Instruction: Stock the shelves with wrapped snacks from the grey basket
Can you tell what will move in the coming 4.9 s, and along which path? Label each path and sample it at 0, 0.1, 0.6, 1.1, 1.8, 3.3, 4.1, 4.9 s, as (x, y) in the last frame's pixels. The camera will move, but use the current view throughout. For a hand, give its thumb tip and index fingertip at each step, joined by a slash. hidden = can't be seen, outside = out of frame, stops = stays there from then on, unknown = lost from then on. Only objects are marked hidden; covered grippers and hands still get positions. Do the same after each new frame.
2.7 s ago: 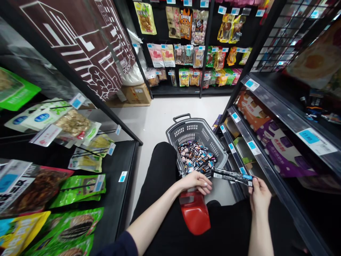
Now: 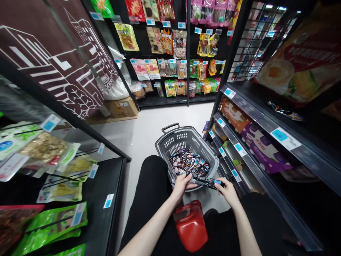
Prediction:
black and blue snack stick packets: (205, 182) (205, 183) (206, 181) (209, 185) (210, 187) (209, 191) (209, 191) (212, 190)
left hand: (193, 174)/(194, 176) (193, 174)/(194, 177) (190, 170)/(199, 177) (201, 193)/(203, 182) (202, 195)/(202, 193) (203, 205)/(199, 204) (201, 205)/(196, 204) (206, 207)/(204, 206)
right hand: (215, 183)/(214, 182) (215, 183)/(215, 183) (218, 183)/(217, 182) (223, 180)/(224, 172) (221, 182)/(222, 174) (211, 188)/(211, 185) (212, 187)/(214, 186) (218, 182)/(220, 182)

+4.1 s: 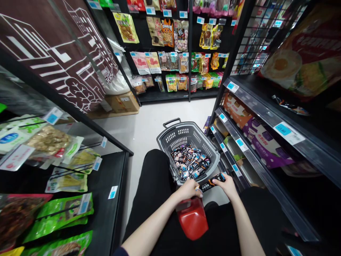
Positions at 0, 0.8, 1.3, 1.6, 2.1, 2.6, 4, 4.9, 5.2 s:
black and blue snack stick packets: (210, 183) (213, 183) (213, 183) (214, 183) (215, 184) (215, 184) (212, 177) stops
left hand: (202, 197)/(197, 195) (207, 198)/(204, 198) (206, 198)/(204, 198) (205, 201)/(202, 201) (205, 200)/(203, 203) (207, 198)/(201, 202) (197, 173)/(195, 167) (200, 173)/(195, 181) (200, 173)/(194, 182)
right hand: (212, 180)/(214, 179) (218, 176)/(220, 176) (218, 176)/(220, 175) (220, 174)/(222, 174) (224, 172)/(223, 174) (227, 170)/(225, 174) (227, 173)/(224, 170) (228, 171)/(229, 171) (228, 171)/(228, 171)

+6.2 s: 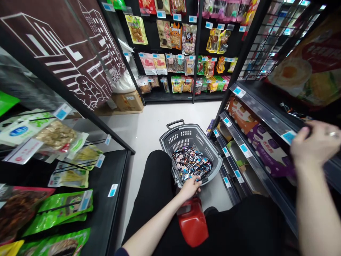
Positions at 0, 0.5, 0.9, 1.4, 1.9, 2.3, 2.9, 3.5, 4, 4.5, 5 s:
black and blue snack stick packets: (296, 113) (302, 115) (225, 161) (206, 183) (206, 181) (213, 193) (206, 197) (216, 191) (216, 190) (218, 189) (214, 187)
left hand: (200, 182)/(202, 180) (202, 184)/(203, 184) (196, 172)/(203, 170) (197, 170)/(197, 167) (195, 169)/(196, 162) (208, 200)/(209, 195) (214, 201)/(210, 201) (210, 214)/(213, 199) (212, 208)/(211, 201) (210, 191)/(211, 199) (209, 197)/(207, 193)
right hand: (297, 130)/(306, 123) (299, 119)/(313, 123) (247, 172)/(242, 170) (214, 186)/(217, 190) (215, 183)/(216, 187) (225, 181)/(226, 184) (213, 183)/(215, 184) unknown

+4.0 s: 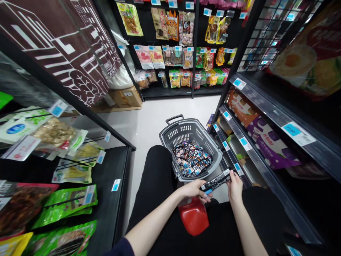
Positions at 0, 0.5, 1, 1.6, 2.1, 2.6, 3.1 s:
black and blue snack stick packets: (215, 182) (217, 181) (213, 180) (208, 173) (203, 173) (203, 174) (204, 170)
left hand: (211, 199)/(210, 193) (209, 184)/(210, 191) (208, 189)/(206, 185) (199, 168)/(200, 168) (197, 164)/(199, 163) (198, 166)/(200, 165) (192, 162)/(194, 164)
right hand: (231, 170)/(229, 171) (232, 170)/(228, 170) (230, 170)/(223, 169) (225, 171)/(224, 173) (214, 177)/(216, 180) (214, 180)/(215, 183) (219, 173)/(219, 175)

